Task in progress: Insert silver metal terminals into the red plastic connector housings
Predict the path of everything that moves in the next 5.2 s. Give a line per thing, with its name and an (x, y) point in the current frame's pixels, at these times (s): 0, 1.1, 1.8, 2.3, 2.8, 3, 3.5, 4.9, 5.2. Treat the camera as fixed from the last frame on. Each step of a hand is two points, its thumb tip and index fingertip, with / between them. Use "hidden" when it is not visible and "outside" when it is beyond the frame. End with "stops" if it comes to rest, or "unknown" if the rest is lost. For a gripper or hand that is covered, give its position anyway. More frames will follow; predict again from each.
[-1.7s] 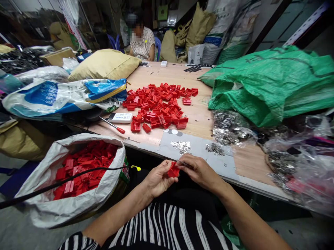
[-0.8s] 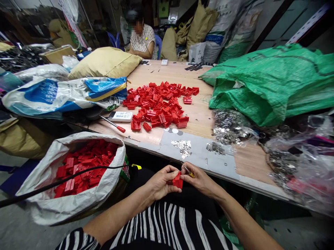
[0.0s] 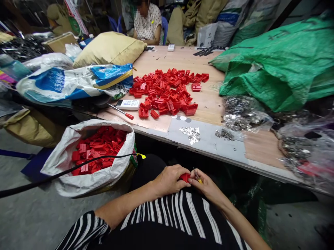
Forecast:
red plastic connector housing: (184, 178) (189, 187) (188, 174) (187, 168) (189, 166) (190, 161) (185, 146) (181, 139) (185, 143)
small yellow-handled screwdriver: (199, 178) (204, 191) (205, 178) (206, 172) (204, 167) (205, 162) (202, 146) (207, 137) (203, 143)
left hand: (192, 185)/(192, 177) (196, 197)/(197, 189) (192, 183)/(194, 173) (191, 174)/(190, 164) (193, 171)/(193, 162) (194, 167)/(195, 158) (187, 150)/(186, 142) (186, 142)/(182, 134) (192, 148)/(188, 139)
right hand: (188, 177)/(193, 179) (193, 188)/(197, 190) (194, 177)/(196, 175) (196, 168)/(193, 167) (194, 164)/(192, 162) (195, 161)/(193, 159) (198, 146)/(193, 144) (202, 139)/(203, 141) (192, 141)/(193, 140)

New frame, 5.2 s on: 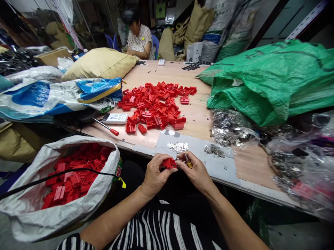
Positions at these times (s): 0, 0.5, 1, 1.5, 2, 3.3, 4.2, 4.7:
red plastic connector housing: (169, 163) (170, 162) (171, 163) (172, 163) (173, 165) (175, 162) (166, 155) (167, 155)
small yellow-handled screwdriver: (188, 163) (193, 161) (196, 155) (190, 162) (189, 164) (189, 167) (175, 161) (173, 160)
left hand: (177, 169)/(173, 159) (179, 169)/(174, 159) (179, 168)/(174, 159) (180, 168)/(175, 159) (181, 170)/(176, 161) (178, 168)/(177, 154) (169, 159)/(173, 149) (170, 159)/(174, 149)
right hand: (178, 160)/(179, 158) (183, 158)/(183, 158) (191, 156)/(190, 158) (179, 159)/(180, 158) (180, 160)/(179, 158) (179, 165)/(178, 162) (177, 161)/(173, 160) (176, 161)/(172, 161)

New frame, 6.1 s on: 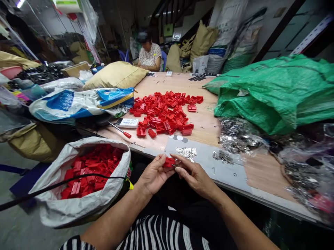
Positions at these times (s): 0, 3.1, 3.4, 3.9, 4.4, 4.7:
red plastic connector housing: (152, 133) (152, 133) (152, 133) (152, 139) (173, 169) (176, 168)
left hand: (166, 155)/(166, 156) (153, 174)/(159, 172) (153, 170)/(157, 170) (149, 158)/(151, 154) (174, 169)/(170, 164) (177, 168)/(173, 162)
right hand: (177, 167)/(170, 155) (157, 151)/(155, 146) (158, 144)/(154, 138) (156, 149)/(151, 146) (205, 167)/(202, 168) (223, 158)/(221, 158)

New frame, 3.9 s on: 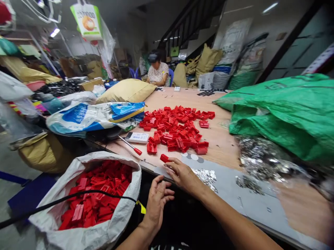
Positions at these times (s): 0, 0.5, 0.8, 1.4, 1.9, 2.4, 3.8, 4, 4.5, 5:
red plastic connector housing: (165, 159) (193, 199) (196, 198) (194, 189) (194, 187) (194, 186) (200, 199) (201, 201) (200, 212) (185, 186)
small yellow-handled screwdriver: hidden hidden hidden hidden (240, 173) (217, 187) (214, 197) (215, 199) (213, 207) (206, 199)
dark silver metal terminal: hidden hidden hidden hidden (236, 175) (206, 186) hidden hidden hidden hidden
left hand: (163, 182)/(163, 176) (193, 199)/(186, 190) (197, 199)/(189, 189) (195, 194)/(187, 183) (196, 193)/(191, 182) (196, 191)/(194, 180) (200, 204)/(202, 193) (202, 207)/(202, 196) (198, 216)/(198, 202) (186, 190)/(180, 180)
right hand: (169, 171)/(163, 166) (231, 200)/(226, 201) (249, 188)/(246, 186) (242, 176)/(239, 174) (239, 175)/(236, 173) (211, 186)/(210, 188) (204, 198)/(208, 196) (206, 202)/(206, 198) (207, 214)/(203, 206) (201, 178)/(200, 179)

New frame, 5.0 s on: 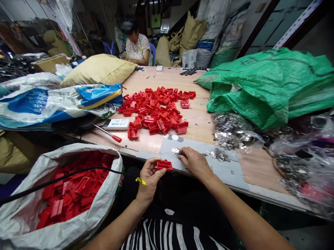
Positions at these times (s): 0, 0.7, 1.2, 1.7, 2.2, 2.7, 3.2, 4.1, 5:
small yellow-handled screwdriver: (183, 172) (176, 164) (173, 174) (185, 163) (175, 166) (174, 166) (174, 166) (175, 165) hidden
left hand: (165, 168)/(160, 160) (166, 162)/(162, 151) (170, 162)/(169, 153) (172, 167)/(167, 152) (169, 166)/(169, 157) (169, 166)/(171, 156) (171, 167)/(170, 159) (161, 160)/(163, 163) unknown
right hand: (181, 155)/(180, 156) (177, 164)/(172, 165) (179, 172)/(169, 174) (181, 167)/(177, 162) (178, 167)/(173, 165) (177, 166)/(173, 166) (176, 166)/(171, 165) (172, 170)/(165, 162) (112, 168)/(107, 160)

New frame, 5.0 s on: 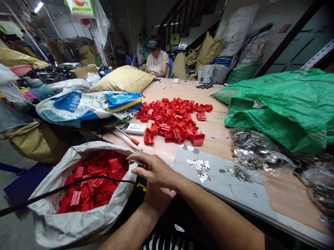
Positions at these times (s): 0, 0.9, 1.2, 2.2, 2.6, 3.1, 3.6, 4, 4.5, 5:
red plastic connector housing: (150, 139) (165, 170) (178, 178) (185, 181) (185, 180) (185, 182) (184, 180) (187, 184) (189, 188) (189, 191)
small yellow-handled screwdriver: hidden hidden hidden (204, 175) (203, 178) (200, 183) (201, 178) (202, 182) (203, 186) (203, 189)
dark silver metal terminal: hidden hidden hidden (199, 183) (194, 181) (193, 181) (192, 180) hidden hidden hidden
right hand: (135, 168)/(131, 160) (171, 180)/(164, 177) (213, 174)/(209, 172) (200, 176)/(199, 177) (197, 179)/(195, 179) (195, 182)/(192, 184) (197, 179)/(193, 182) (192, 181)/(196, 183) (194, 186)/(196, 185) (199, 194)/(198, 189)

